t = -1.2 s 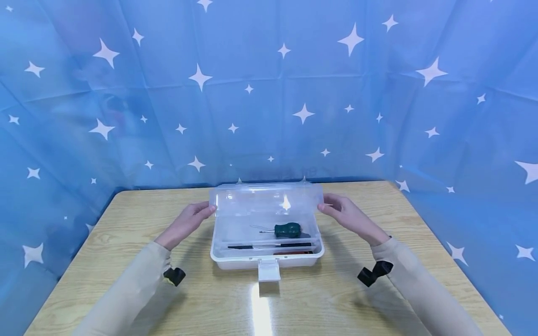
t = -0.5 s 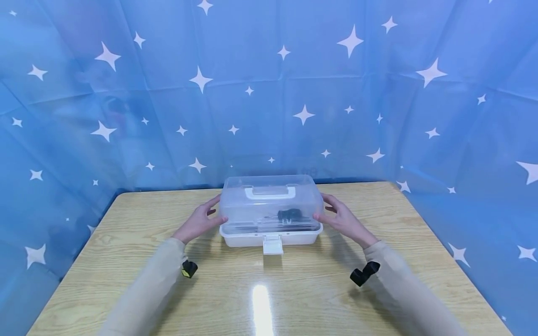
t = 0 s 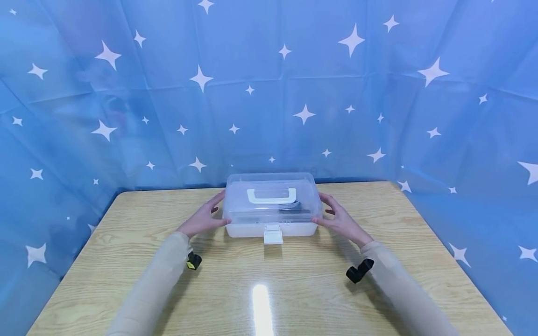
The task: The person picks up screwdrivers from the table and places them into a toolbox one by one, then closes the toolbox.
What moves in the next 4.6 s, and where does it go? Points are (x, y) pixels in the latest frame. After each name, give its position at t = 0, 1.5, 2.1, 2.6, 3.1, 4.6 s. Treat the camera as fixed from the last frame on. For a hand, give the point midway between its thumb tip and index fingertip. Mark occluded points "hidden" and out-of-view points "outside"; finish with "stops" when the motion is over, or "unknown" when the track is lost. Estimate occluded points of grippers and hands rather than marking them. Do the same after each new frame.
left hand: (236, 204) (242, 191) stops
right hand: (321, 206) (288, 245) (288, 239) (285, 233) (285, 234) (281, 227)

